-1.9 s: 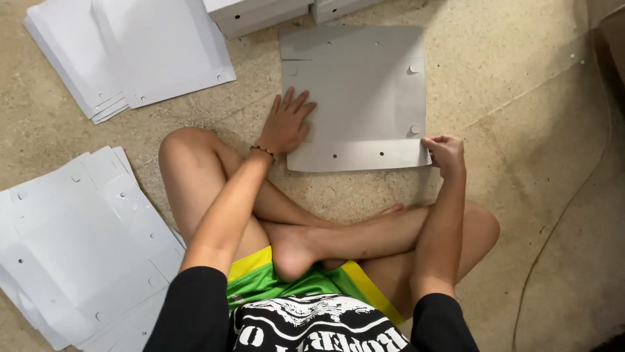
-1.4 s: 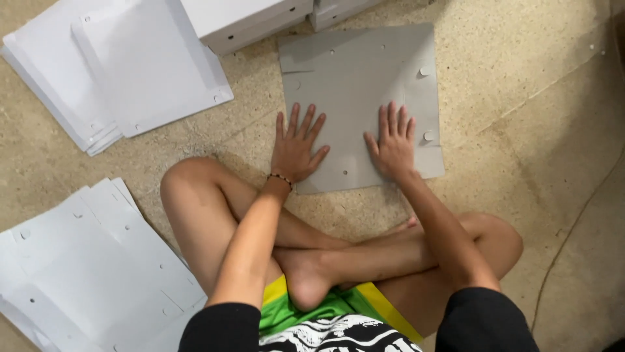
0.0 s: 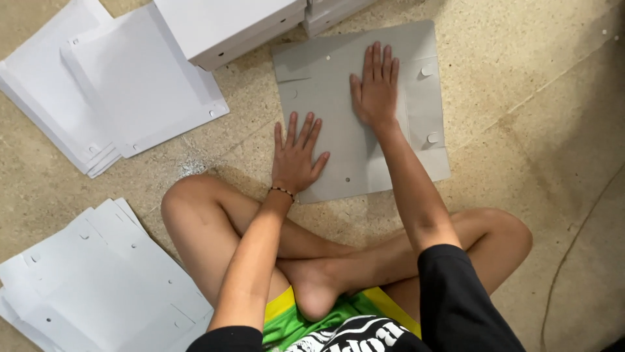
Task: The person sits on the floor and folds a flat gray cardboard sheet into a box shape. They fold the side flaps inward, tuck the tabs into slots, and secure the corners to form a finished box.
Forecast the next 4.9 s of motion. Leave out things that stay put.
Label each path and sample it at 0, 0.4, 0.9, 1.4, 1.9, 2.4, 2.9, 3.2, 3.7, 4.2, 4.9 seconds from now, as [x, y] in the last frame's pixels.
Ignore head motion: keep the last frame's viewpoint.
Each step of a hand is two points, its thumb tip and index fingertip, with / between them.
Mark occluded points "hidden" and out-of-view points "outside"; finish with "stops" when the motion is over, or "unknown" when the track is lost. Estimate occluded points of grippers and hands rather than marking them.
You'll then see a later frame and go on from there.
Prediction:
gray and white cardboard box blank: [360, 112] [361, 115] [364, 118] [360, 119] [365, 123] [366, 124] [364, 123] [369, 123] [362, 132] [359, 140] [359, 129]
left hand: [329, 153]/[319, 120] [329, 154]/[321, 122] [330, 155]/[322, 123] [326, 157]/[318, 124] [360, 168]/[350, 141] [356, 163]/[339, 136] [360, 170]/[354, 144] [330, 172]/[312, 145] [326, 214]/[325, 180] [314, 208]/[312, 187] [313, 191]/[308, 183]
right hand: [353, 75]/[370, 47] [362, 144]/[384, 118] [379, 125]/[408, 107] [370, 133]/[396, 111] [365, 142]/[391, 122] [365, 144]/[390, 125] [364, 144]/[390, 125] [374, 140]/[398, 122] [367, 216]/[382, 177] [373, 208]/[378, 182] [399, 197]/[396, 181]

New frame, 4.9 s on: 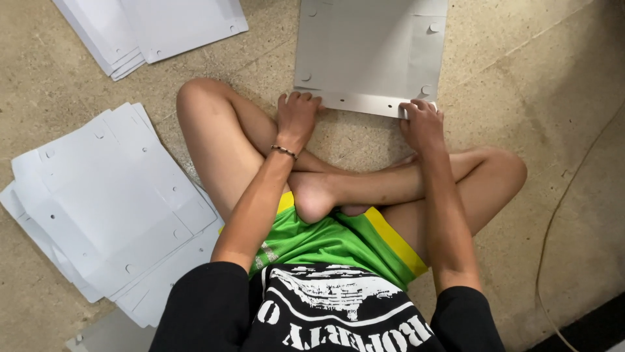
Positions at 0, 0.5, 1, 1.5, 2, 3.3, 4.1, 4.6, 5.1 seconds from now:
gray and white cardboard box blank: [369, 44] [372, 47] [368, 66] [386, 67] [374, 61] [364, 53] [364, 50] [362, 47] [361, 43]
left hand: [322, 106]/[318, 102] [320, 84]/[310, 82] [316, 74]/[295, 65] [345, 82]/[319, 59] [331, 61]/[332, 36] [370, 78]/[354, 42] [370, 76]/[354, 40] [372, 74]/[354, 39] [371, 68]/[353, 34]
right hand: [402, 120]/[400, 105] [402, 112]/[417, 104] [393, 106]/[413, 108] [356, 128]/[363, 99] [406, 85]/[425, 68] [376, 73]/[392, 51] [374, 102]/[393, 81] [366, 110]/[390, 102] [381, 12]/outside

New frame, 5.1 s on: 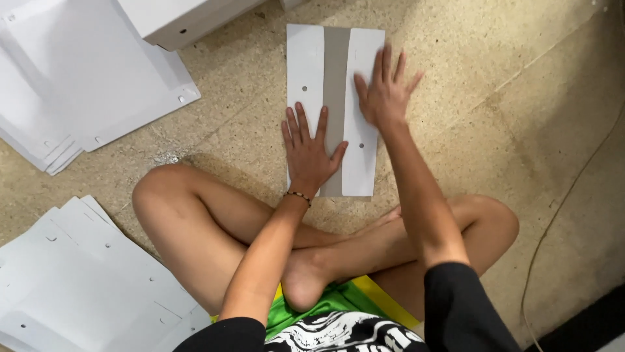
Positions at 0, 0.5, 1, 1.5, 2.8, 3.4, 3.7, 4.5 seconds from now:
gray and white cardboard box blank: [334, 111] [334, 112] [334, 112] [334, 112] [333, 109] [335, 109] [332, 110] [338, 125]
left hand: [347, 141]/[324, 107] [348, 142]/[323, 108] [348, 142]/[324, 109] [348, 144]/[325, 109] [322, 71]/[297, 41] [317, 188]/[291, 157] [320, 106]/[290, 74] [312, 195]/[308, 155]
right hand: [353, 74]/[382, 47] [344, 181]/[371, 155] [351, 94]/[382, 69] [344, 139]/[369, 113] [309, 123]/[312, 91] [311, 122]/[313, 91] [310, 123]/[313, 90] [332, 136]/[358, 95]

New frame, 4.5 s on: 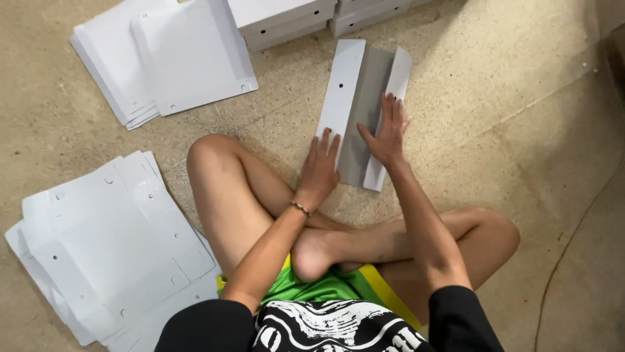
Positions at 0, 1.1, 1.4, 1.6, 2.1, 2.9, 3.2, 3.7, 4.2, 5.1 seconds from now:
gray and white cardboard box blank: [364, 115] [364, 117] [359, 120] [358, 123] [358, 124] [359, 119] [358, 120] [373, 128] [376, 122] [368, 116]
left hand: [334, 173]/[337, 136] [304, 150]/[296, 147] [306, 137]/[282, 129] [305, 134]/[282, 121] [297, 166]/[303, 143] [337, 168]/[307, 128] [335, 168]/[308, 127] [352, 155]/[338, 116] [347, 133]/[360, 99] [385, 138]/[393, 117]
right hand: [358, 126]/[383, 95] [401, 176]/[411, 183] [397, 176]/[417, 176] [396, 176]/[405, 166] [375, 196]/[392, 172] [372, 169]/[399, 165] [364, 172]/[397, 169] [377, 171]/[381, 178] [407, 145]/[411, 145] [374, 155]/[390, 133]

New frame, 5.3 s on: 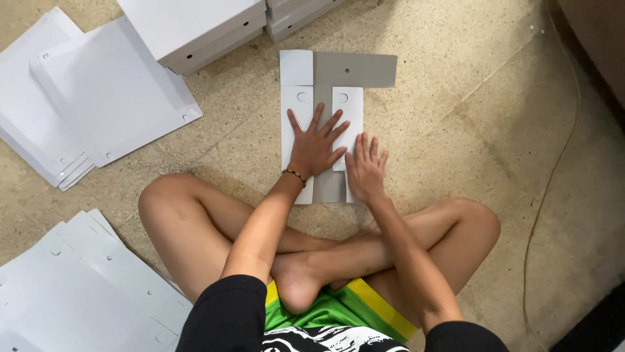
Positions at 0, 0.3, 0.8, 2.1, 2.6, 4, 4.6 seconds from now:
gray and white cardboard box blank: [324, 127] [324, 128] [325, 129] [324, 130] [320, 142] [322, 138] [319, 127]
left hand: [346, 147]/[349, 123] [347, 146]/[348, 123] [347, 146]/[349, 122] [338, 121]/[336, 109] [288, 198]/[266, 169] [286, 193]/[267, 155] [289, 191]/[288, 170]
right hand: [344, 154]/[357, 135] [343, 108]/[361, 92] [382, 105]/[398, 96] [364, 167]/[379, 142] [371, 183]/[386, 152] [339, 210]/[359, 169] [347, 198]/[345, 172]

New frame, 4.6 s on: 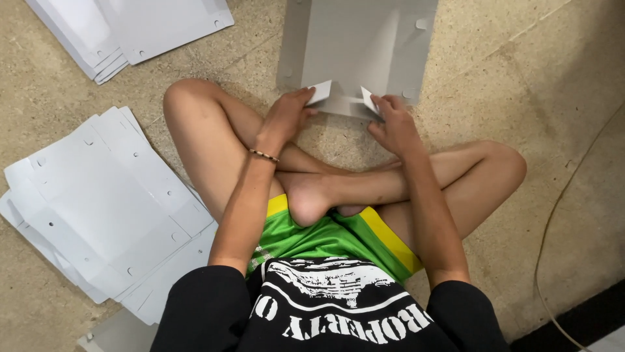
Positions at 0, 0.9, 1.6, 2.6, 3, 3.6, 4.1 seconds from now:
gray and white cardboard box blank: [353, 41] [348, 65] [361, 50] [351, 32] [353, 25] [352, 18] [350, 16]
left hand: [314, 112]/[316, 89] [317, 80]/[307, 82] [370, 99]/[342, 62] [347, 70]/[343, 23] [363, 48]/outside [362, 42]/outside [361, 39]/outside
right hand: [372, 124]/[374, 97] [365, 106]/[378, 102] [369, 104]/[388, 111] [397, 37]/[418, 30] [383, 59]/[404, 51] [385, 25]/outside [406, 49]/[400, 1]

